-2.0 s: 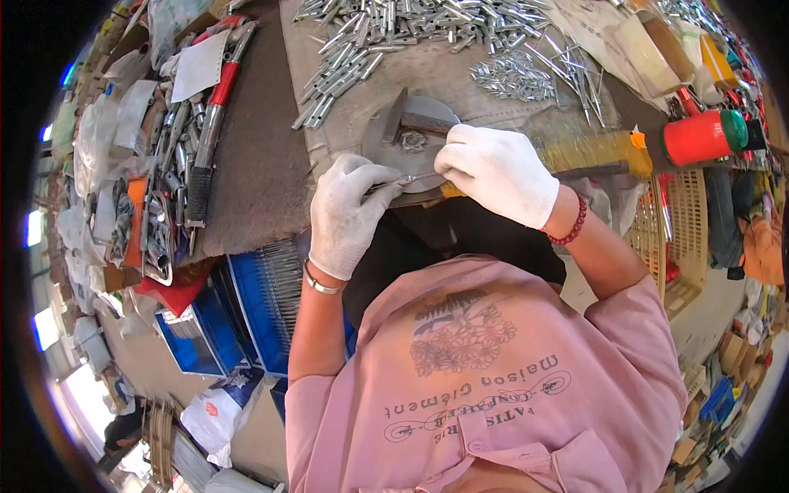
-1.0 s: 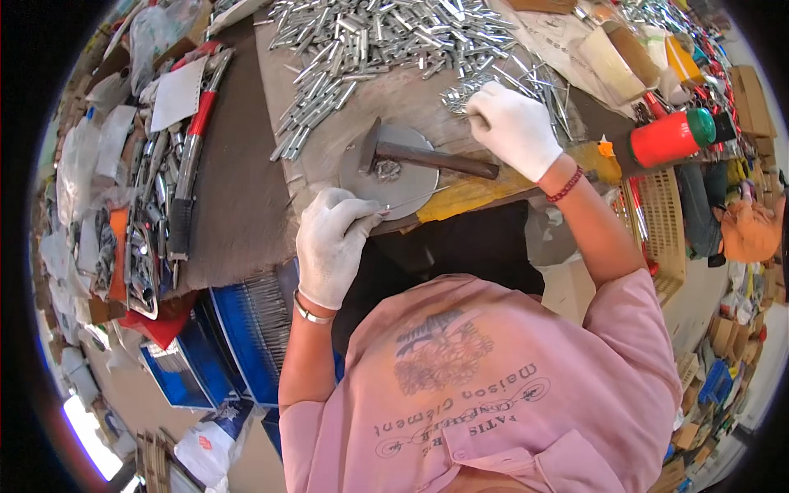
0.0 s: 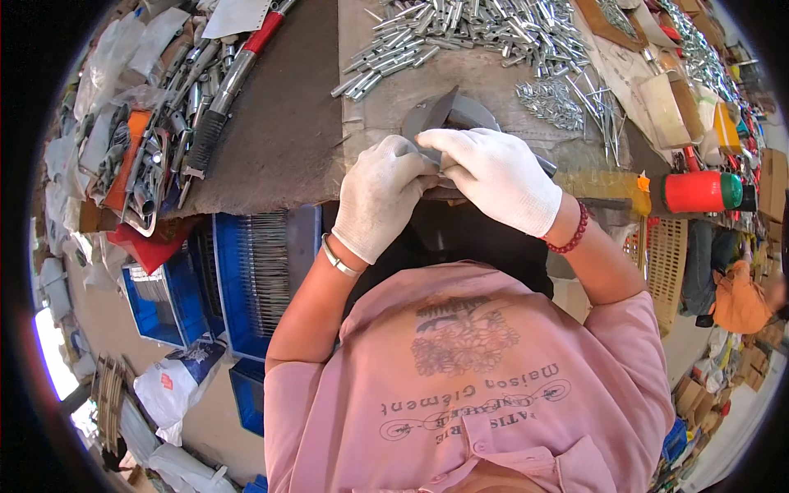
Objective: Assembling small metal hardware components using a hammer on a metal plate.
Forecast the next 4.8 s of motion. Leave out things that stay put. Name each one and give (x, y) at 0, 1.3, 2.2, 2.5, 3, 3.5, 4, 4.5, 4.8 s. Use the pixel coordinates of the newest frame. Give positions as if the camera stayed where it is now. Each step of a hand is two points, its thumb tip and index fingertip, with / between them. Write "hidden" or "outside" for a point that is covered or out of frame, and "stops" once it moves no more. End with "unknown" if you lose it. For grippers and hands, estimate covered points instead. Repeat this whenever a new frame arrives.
hammer with dark handle: (454, 116) (484, 135) stops
silver metal socket: hidden (432, 174) (435, 171) (434, 171) (349, 176) hidden hidden hidden hidden
thin metal rod with joint: hidden (467, 174) (455, 200) (449, 210) (379, 227) hidden hidden hidden hidden
left hand: (431, 180)/(429, 175) (421, 183)/(421, 172) (419, 180)/(422, 161) (420, 199)/(407, 161) (358, 205)/(334, 177) (276, 297)/(267, 298) (239, 287)/(234, 292) (329, 90)/(327, 76) (341, 95)/(350, 82)
right hand: (449, 164)/(424, 137) (512, 168)/(498, 131) (469, 223)/(468, 212) (457, 242)/(452, 230) (468, 208)/(451, 164) (484, 169)/(467, 138) (476, 189)/(456, 162) (493, 204)/(479, 193) (549, 203)/(538, 189)

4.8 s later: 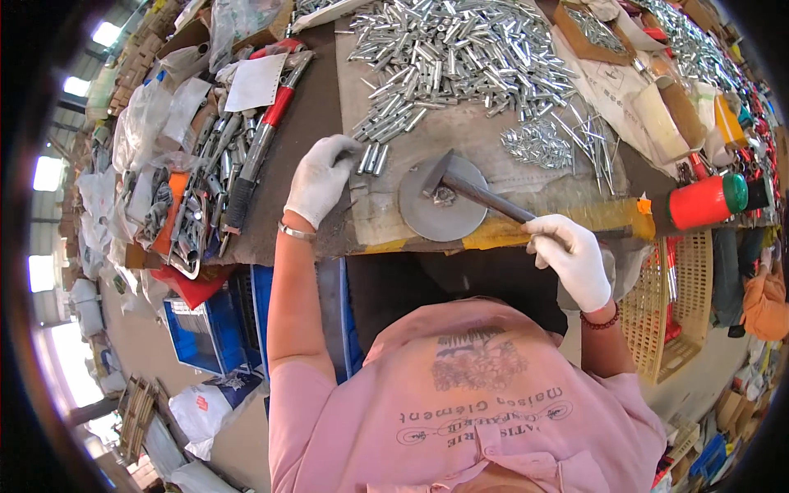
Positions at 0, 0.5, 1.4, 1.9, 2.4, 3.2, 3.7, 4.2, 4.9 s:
hammer with dark handle: (473, 194) (473, 194) (473, 194) (473, 194) (473, 194) (473, 194) (473, 194) (470, 184) (457, 183)
silver metal socket: (349, 153) (363, 166) (431, 220) (423, 223) stops
left hand: (347, 161)/(354, 148) (358, 178)/(365, 164) (423, 229)/(422, 220) (417, 228)/(418, 219) stops
right hand: (537, 242)/(526, 230) (592, 200)/(591, 193) (488, 225)/(484, 222) (482, 221)/(478, 220) (477, 223)/(466, 221) (493, 179)/(491, 174) (447, 219)/(443, 216) (490, 201)/(483, 174) (480, 218)/(474, 199)

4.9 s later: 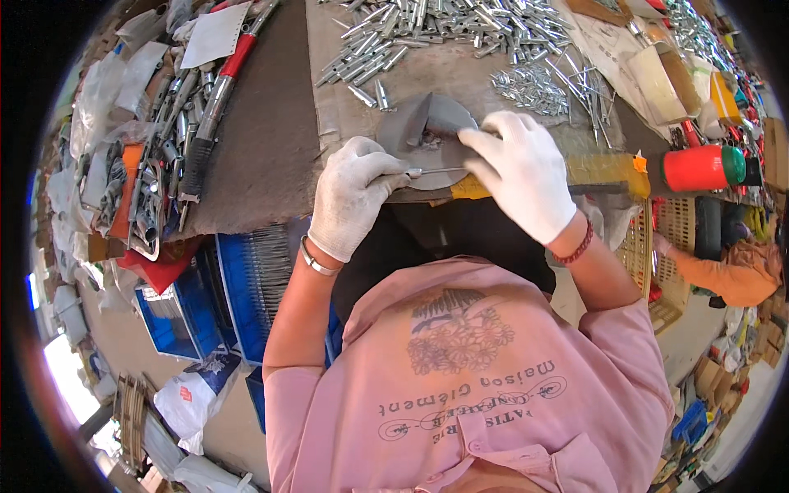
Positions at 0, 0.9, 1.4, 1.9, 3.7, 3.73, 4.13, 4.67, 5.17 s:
silver metal socket: (411, 174) (386, 181) (281, 295) hidden hidden hidden hidden hidden hidden
thin metal rod with joint: (443, 170) (407, 218) (299, 302) hidden hidden hidden hidden hidden hidden
silver metal socket: (361, 95) (361, 95) (361, 95) (361, 95) (408, 159) (407, 160) (411, 165) (410, 173) (414, 173)
thin metal rod with joint: hidden hidden hidden hidden hidden hidden (483, 142) (433, 172) (428, 171)
left hand: (404, 183)/(401, 173) (397, 207)/(370, 174) (287, 295)/(279, 295) (280, 304)/(272, 308) (407, 166)/(404, 158) (408, 166)/(405, 156) (409, 169)/(405, 163) (402, 179)/(403, 169) (405, 179)/(407, 170)
right hand: (475, 166)/(468, 143) (426, 252)/(415, 229) (461, 175)/(446, 153) (465, 179)/(447, 160) (563, 76)/(557, 67) (559, 73)/(551, 64) (497, 148)/(495, 141) (455, 168)/(453, 169) (441, 166)/(442, 168)

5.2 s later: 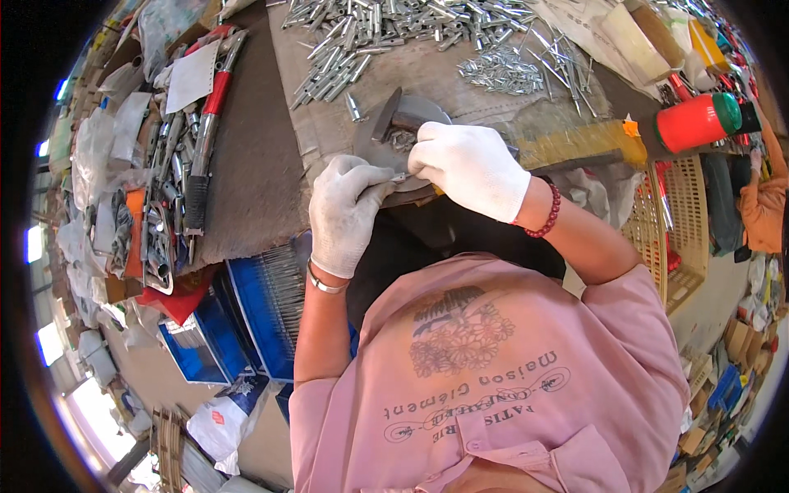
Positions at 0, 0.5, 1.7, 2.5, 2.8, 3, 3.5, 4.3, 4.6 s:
hammer with dark handle: (409, 121) (409, 121) (409, 121) (430, 129) (446, 153) (423, 147) (401, 130) stops
silver metal socket: (394, 179) (392, 182) (400, 178) (400, 180) (399, 179) (391, 167) (410, 158) (408, 151) (412, 149)
thin metal rod with joint: (407, 175) (433, 169) (418, 173) (431, 170) (428, 171) (418, 159) (447, 154) (433, 174) (436, 174)
left hand: (387, 186)/(386, 177) (388, 190)/(385, 181) (389, 187)/(387, 182) (393, 188)/(389, 183) (393, 187)/(389, 179) (379, 180)/(380, 172) (417, 170)/(410, 169) (401, 167)/(387, 149) (408, 165)/(382, 137)
right hand: (418, 167)/(419, 169) (504, 88)/(503, 87) (424, 161)/(421, 158) (467, 140)/(447, 114) (486, 186)/(457, 156) (469, 175)/(440, 147) (477, 150)/(474, 138) (453, 185)/(445, 182) (448, 195)/(439, 190)

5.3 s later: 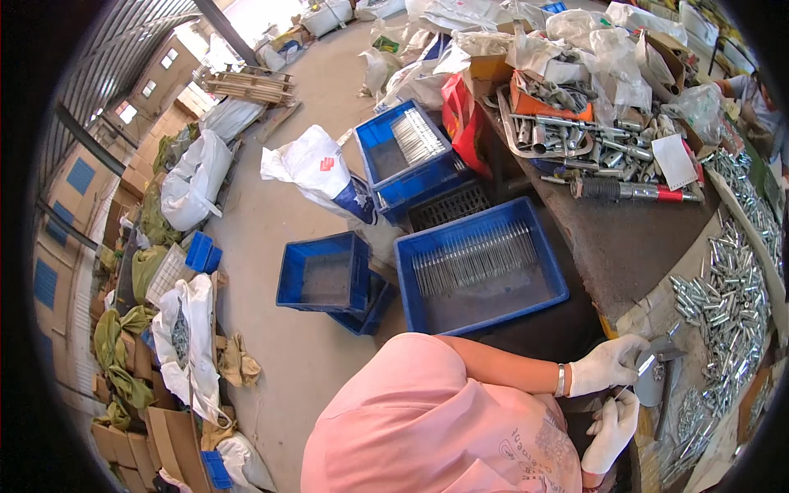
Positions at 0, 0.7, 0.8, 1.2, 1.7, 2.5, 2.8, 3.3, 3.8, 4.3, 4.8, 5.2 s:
silver metal socket: (646, 365) (504, 269) (481, 273) (444, 280) (425, 267) hidden hidden hidden hidden hidden hidden hidden
thin metal rod with joint: (626, 388) (498, 299) (478, 304) (447, 307) hidden hidden hidden hidden hidden hidden hidden hidden
silver metal socket: (676, 328) (676, 328) (676, 328) (676, 328) (676, 328) (676, 328) (676, 328) (661, 320) (643, 363) (640, 369) stops
thin metal rod with joint: hidden hidden hidden hidden hidden hidden hidden hidden (691, 431) (638, 382) (636, 383) (638, 391)
left hand: (633, 378)/(646, 346) (507, 281)/(504, 264) (484, 282)/(480, 268) (447, 287)/(443, 277) (432, 268)/(426, 260) (470, 217)/(471, 217) (643, 295)/(652, 291) (652, 315)/(658, 314) (634, 362)/(641, 359) (631, 365)/(637, 362) (627, 366)/(635, 365) (626, 368)/(633, 366)
right hand: (611, 402)/(615, 392) (648, 394)/(656, 373) (646, 397)/(655, 375) (645, 399)/(654, 381) (648, 409)/(658, 391) (638, 410)/(647, 392) (627, 414)/(631, 402) (670, 458)/(673, 459) (688, 435)/(686, 439) (641, 399)/(643, 398) (639, 395)/(640, 394) (670, 408)/(672, 406)

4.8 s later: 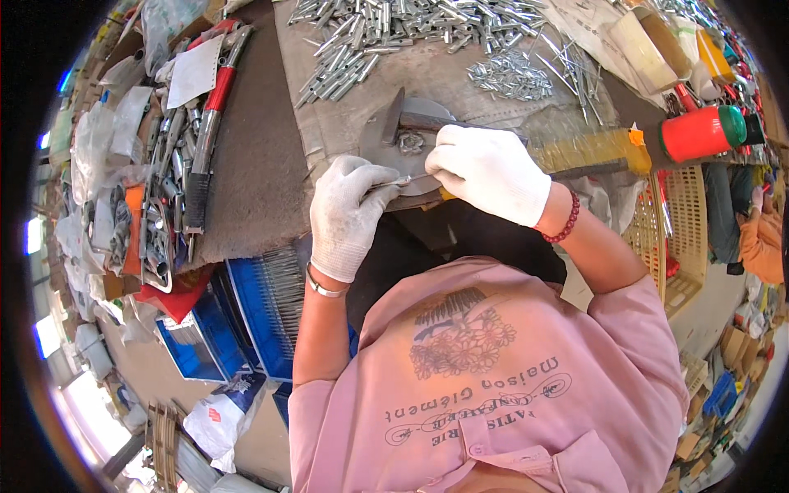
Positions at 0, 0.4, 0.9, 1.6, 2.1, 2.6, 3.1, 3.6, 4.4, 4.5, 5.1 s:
hammer with dark handle: (423, 122) (423, 122) (423, 122) (423, 122) (441, 129) (432, 127) (444, 121) stops
silver metal socket: (399, 182) (399, 184) (404, 181) (399, 181) (400, 175) (399, 179) (398, 174) (374, 196) hidden hidden hidden
thin metal rod with joint: (420, 176) (435, 171) (440, 171) (439, 168) (438, 166) (434, 166) (425, 204) (401, 227) hidden hidden hidden
left hand: (392, 189)/(391, 179) (393, 192)/(392, 184) (393, 190)/(394, 184) (395, 188)/(392, 184) (395, 185)/(391, 179) (393, 188)/(389, 179) (381, 201)/(371, 169) (383, 225)/(353, 195) (299, 335)/(291, 338) (295, 338)/(287, 342) (311, 124)/(290, 101)
right hand: (441, 170)/(441, 169) (485, 114)/(483, 110) (486, 102)/(486, 102) (417, 173)/(415, 170) (479, 153)/(456, 121) (470, 152)/(449, 125) (444, 230)/(436, 223) (422, 257)/(411, 239) (448, 177)/(428, 153) (451, 178)/(430, 156) (436, 203)/(411, 185)

